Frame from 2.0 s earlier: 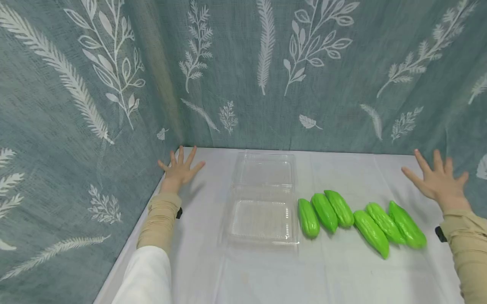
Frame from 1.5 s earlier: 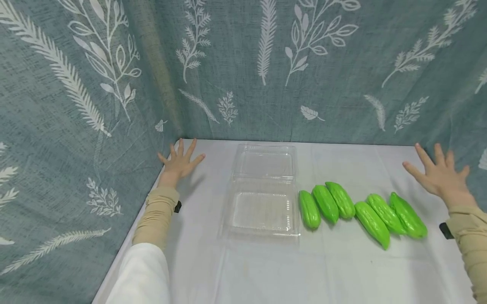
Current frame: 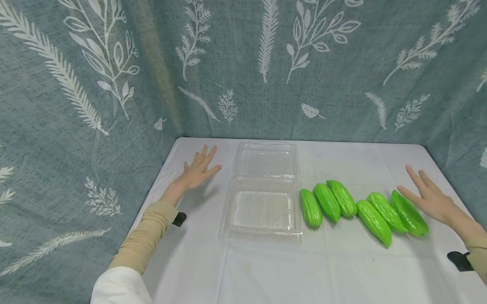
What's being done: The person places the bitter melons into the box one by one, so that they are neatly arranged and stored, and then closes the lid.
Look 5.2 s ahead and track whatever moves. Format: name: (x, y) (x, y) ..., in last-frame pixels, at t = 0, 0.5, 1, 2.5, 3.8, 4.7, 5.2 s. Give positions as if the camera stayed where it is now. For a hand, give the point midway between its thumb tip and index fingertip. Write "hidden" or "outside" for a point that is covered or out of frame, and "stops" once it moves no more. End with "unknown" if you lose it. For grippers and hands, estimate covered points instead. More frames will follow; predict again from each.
green bitter melon: (410, 215) (410, 215) (410, 215) (410, 215) (410, 209) (405, 193) (396, 187)
left hand: (209, 155) (217, 161) (226, 168) (232, 182) stops
right hand: (389, 176) (391, 182) (388, 192) (387, 203) (391, 197) (389, 181) (380, 176)

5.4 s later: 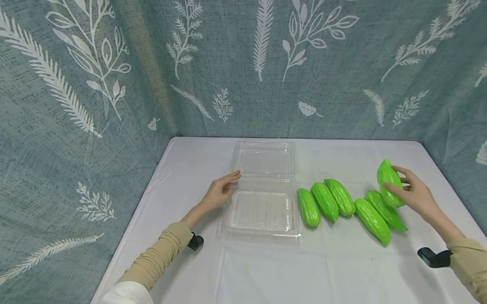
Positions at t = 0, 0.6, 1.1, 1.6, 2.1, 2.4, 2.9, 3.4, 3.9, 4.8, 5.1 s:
green bitter melon: (390, 184) (374, 180) (359, 180) (345, 179) (331, 181) (324, 183) (307, 184) (289, 186) (274, 193) (254, 203) (251, 205)
right hand: (375, 174) (360, 170) (346, 169) (332, 169) (319, 171) (312, 173) (296, 174) (278, 177) (263, 183) (243, 193) (239, 194)

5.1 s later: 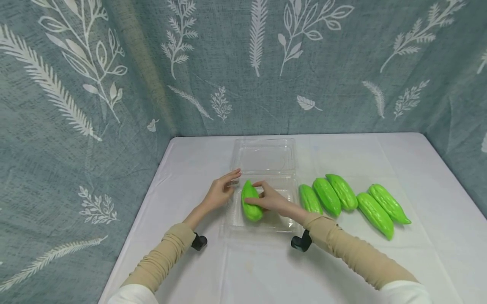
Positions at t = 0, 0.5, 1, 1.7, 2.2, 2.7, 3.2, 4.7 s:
green bitter melon: (252, 202) (240, 205) (239, 206) (241, 205) stops
right hand: (240, 192) (236, 195) (234, 198) (236, 198) (238, 197) (241, 193) (244, 193) (263, 183)

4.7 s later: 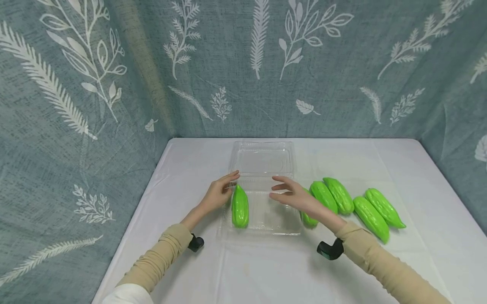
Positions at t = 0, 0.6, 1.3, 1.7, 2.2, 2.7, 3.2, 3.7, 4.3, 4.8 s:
right hand: (261, 185) (275, 182) (305, 173) (328, 167) (341, 166) (356, 167) (362, 175) (361, 186) (359, 191) (359, 191)

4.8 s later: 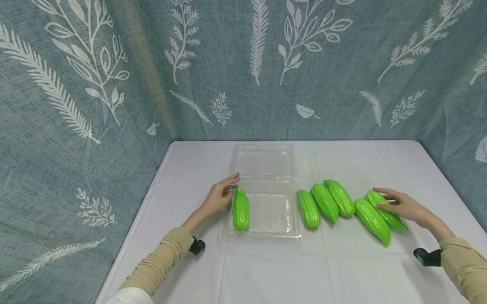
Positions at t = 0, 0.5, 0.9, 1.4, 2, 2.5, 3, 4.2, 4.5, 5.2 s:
green bitter melon: (385, 210) (385, 210) (385, 210) (388, 206) (391, 199) (391, 191) (384, 187) (358, 183) (351, 182) (326, 185)
right hand: (360, 195) (360, 195) (361, 195) (365, 189) (370, 183) (375, 175) (372, 171) (349, 167) (341, 167) (316, 169)

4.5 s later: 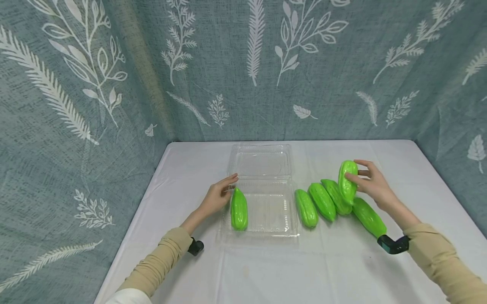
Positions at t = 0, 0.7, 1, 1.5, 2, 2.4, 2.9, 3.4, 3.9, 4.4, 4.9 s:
green bitter melon: (348, 182) (323, 184) (315, 186) (300, 183) (287, 184) (281, 186) (272, 193) (266, 200) (260, 205) (256, 207) (252, 210)
right hand: (338, 166) (313, 169) (306, 170) (291, 168) (278, 169) (272, 172) (264, 178) (257, 185) (252, 190) (246, 192) (243, 195)

